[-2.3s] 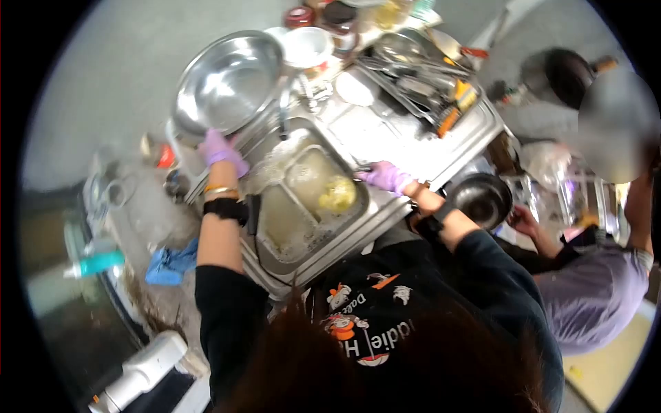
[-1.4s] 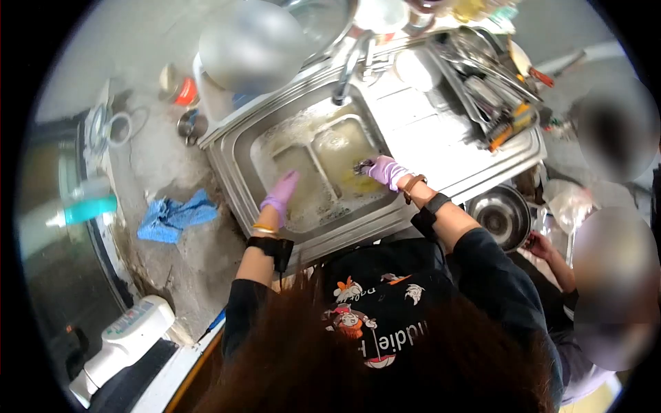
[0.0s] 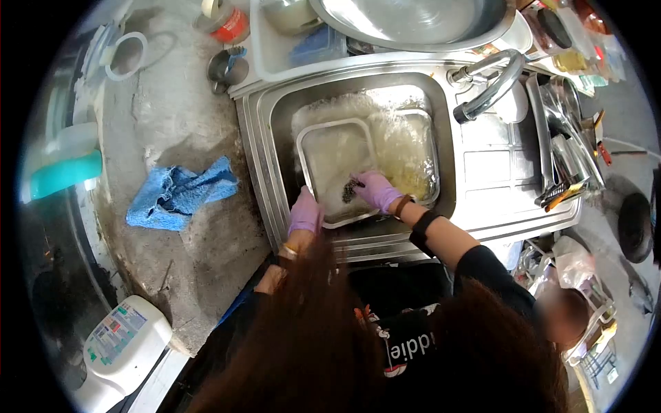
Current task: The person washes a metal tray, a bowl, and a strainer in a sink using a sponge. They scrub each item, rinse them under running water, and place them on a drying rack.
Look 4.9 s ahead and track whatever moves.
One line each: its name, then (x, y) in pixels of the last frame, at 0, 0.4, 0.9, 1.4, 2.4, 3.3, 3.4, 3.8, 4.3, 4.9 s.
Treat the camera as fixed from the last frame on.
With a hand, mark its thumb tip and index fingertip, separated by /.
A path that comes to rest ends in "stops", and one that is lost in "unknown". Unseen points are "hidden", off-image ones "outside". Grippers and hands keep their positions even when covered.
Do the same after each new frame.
rectangular steel tray: (338, 171) (343, 170) (355, 172) (336, 166) (349, 167) (351, 148) (360, 142) (372, 158) (365, 173) (374, 180)
yellow dishcloth: (407, 173) (407, 173) (407, 173) (400, 186) (361, 173) (406, 167) (398, 168) (368, 143) (400, 151) (381, 139)
left hand: (319, 198)/(307, 191) (331, 188)/(322, 183) (330, 193)/(331, 200) (314, 192)/(314, 177) (331, 183)/(321, 154) (377, 186)/(377, 176) (376, 172)/(373, 165) (335, 153)/(346, 152) (328, 169)/(339, 167) (341, 168)/(343, 171)
right hand: (355, 184)/(352, 173) (343, 167)/(332, 146) (405, 161)/(403, 148) (403, 182)/(402, 176) (376, 172)/(370, 167) (410, 160)/(404, 152) (405, 165)/(397, 151) (369, 161)/(359, 137) (399, 166)/(395, 153) (394, 143)/(385, 133)

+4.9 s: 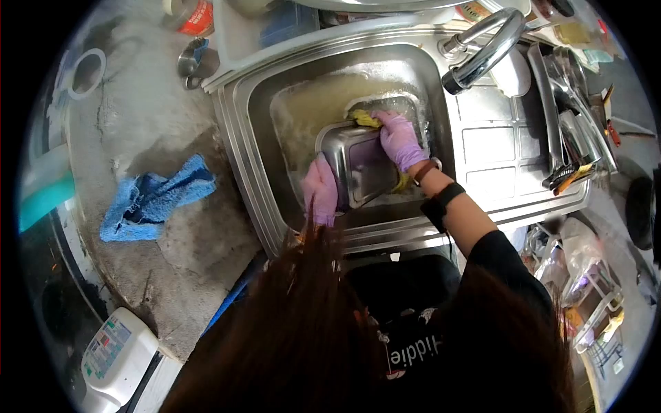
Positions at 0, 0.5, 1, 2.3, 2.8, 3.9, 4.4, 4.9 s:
rectangular steel tray: (362, 165) (323, 145) (322, 160) (325, 161) (367, 164) (205, 152) outside outside
yellow dishcloth: (367, 120) (377, 145) (369, 118) (387, 160) (405, 137) (405, 123) (400, 120) (378, 133)
left hand: (323, 154)/(327, 158) (290, 174)/(301, 168) (274, 189)/(285, 179) (310, 184)/(312, 188) (370, 206)/(375, 202) (124, 221)/(143, 222) outside (343, 186)/(332, 182)
right hand: (383, 123)/(372, 113) (371, 154)/(371, 148) (374, 124)/(375, 116) (392, 145)/(391, 137) (399, 157)/(390, 141) (412, 148)/(411, 128) (400, 153)/(391, 135) (380, 160)/(374, 149)

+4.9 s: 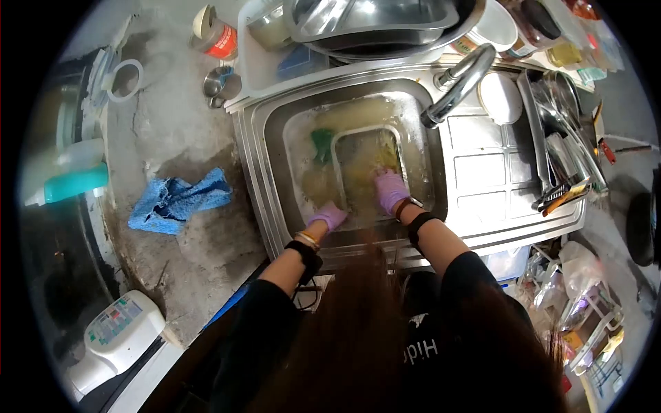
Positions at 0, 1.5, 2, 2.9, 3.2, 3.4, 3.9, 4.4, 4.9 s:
rectangular steel tray: (369, 173) (354, 171) (336, 169) (314, 189) (339, 188) (347, 194) (353, 206) (340, 194) (318, 172)
yellow dishcloth: (380, 160) (402, 168) (395, 180) (380, 208) (326, 170) (329, 151) (334, 137) (373, 142) (370, 167)
left hand: (345, 207)/(336, 203) (316, 164)/(312, 158) (313, 164)/(311, 153) (298, 196)/(294, 182) (322, 188)/(312, 162) (330, 194)/(324, 169) (331, 196)/(326, 157) (313, 202)/(317, 163) (314, 194)/(290, 154)
right hand: (380, 184)/(375, 175) (405, 141)/(407, 138) (378, 169)/(378, 159) (370, 205)/(370, 201) (322, 185)/(321, 165) (320, 168)/(322, 144) (337, 156)/(336, 123) (362, 144)/(368, 135) (359, 168)/(363, 169)

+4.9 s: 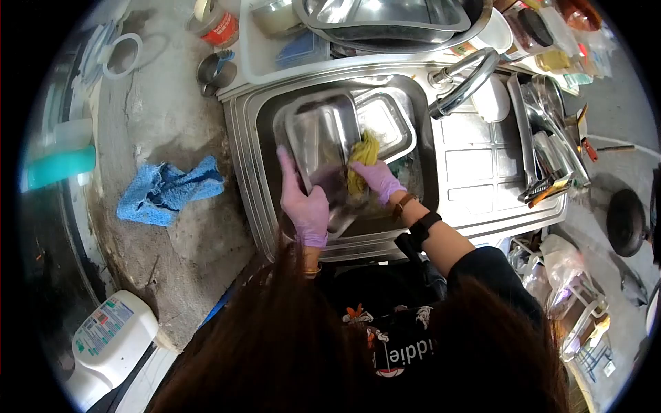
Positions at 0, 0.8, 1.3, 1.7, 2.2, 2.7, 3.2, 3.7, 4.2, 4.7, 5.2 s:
rectangular steel tray: (322, 160) (328, 173) (363, 153) (271, 31) (386, 12) stops
rectangular steel tray: (380, 126) (380, 126) (380, 126) (380, 126) (380, 126) (339, 143) (341, 171) (342, 184) (347, 177) (347, 185) (319, 186)
yellow dishcloth: (362, 160) (381, 131) (366, 181) (392, 180) (391, 172) (346, 154) (358, 146) (325, 156) (345, 153) (322, 156) (401, 130)
left hand: (315, 183)/(293, 141) (285, 175)/(288, 144) (328, 215)/(350, 198) (209, 145)/(160, 118) (291, 8)/(288, 17) (332, 180)/(337, 181) (334, 185)/(336, 185) (331, 191)/(325, 177) (321, 193)/(312, 165) (315, 187)/(321, 166) (286, 207)/(281, 171)
right hand: (353, 160)/(356, 162) (369, 136)/(377, 137) (357, 167)/(349, 176) (388, 173)/(385, 184) (385, 176)/(392, 177) (345, 175)/(348, 164) (365, 159)/(373, 158) (321, 164)/(327, 161) (354, 160)/(355, 150) (344, 147)/(328, 132) (412, 121)/(409, 120)

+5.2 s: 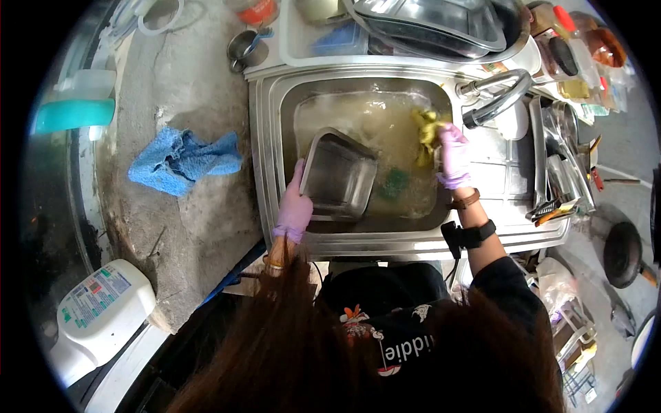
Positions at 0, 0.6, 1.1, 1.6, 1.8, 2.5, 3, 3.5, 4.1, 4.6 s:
rectangular steel tray: (339, 178) (331, 167) (355, 179) (349, 177) (342, 177) (343, 180) (345, 185) (353, 192) (337, 179) (342, 164)
yellow dishcloth: (427, 134) (391, 159) (350, 155) (371, 171) (382, 168) (403, 161) (385, 159) (349, 153) (375, 154) (380, 161)
left hand: (303, 195)/(302, 157) (301, 190)/(292, 153) (338, 180)/(340, 150) (322, 199)/(340, 165) (308, 197)/(314, 167) (309, 170)/(305, 157) (318, 180)/(312, 159) (327, 171)/(325, 149) (300, 190)/(293, 150) (306, 183)/(295, 149)
right hand: (440, 127)/(436, 126) (399, 151)/(394, 150) (365, 154)/(352, 143) (372, 165)/(376, 158) (385, 153)/(389, 150) (407, 161)/(411, 161) (390, 157)/(379, 145) (346, 152)/(352, 141) (368, 137)/(370, 138) (378, 146)/(371, 150)

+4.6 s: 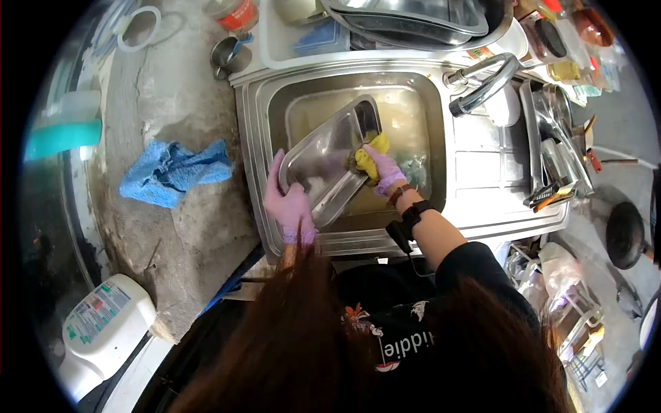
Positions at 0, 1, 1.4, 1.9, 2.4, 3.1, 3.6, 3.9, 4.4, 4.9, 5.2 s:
rectangular steel tray: (330, 163) (349, 154) (358, 155) (335, 169) (325, 188) (336, 181) (319, 148) (242, 182) outside outside outside
yellow dishcloth: (372, 157) (378, 113) (377, 102) (373, 152) (381, 143) (378, 159) (357, 197) (391, 186) (408, 180) (443, 189) (443, 189)
left hand: (296, 185)/(282, 152) (301, 122)/(295, 121) (312, 125)/(305, 115) (291, 154)/(280, 139) (288, 203)/(274, 182) (298, 194)/(290, 168) (293, 190)/(297, 165) (215, 255)/(205, 232) outside outside (316, 63)/(299, 49)
right hand: (368, 143)/(362, 146) (379, 107)/(374, 97) (367, 99)/(375, 75) (371, 151)/(374, 151) (379, 135)/(376, 134) (380, 150)/(378, 153) (366, 187)/(362, 189) (396, 177)/(399, 180) (405, 174)/(402, 180) (588, 179)/(592, 167) (587, 177)/(592, 172)

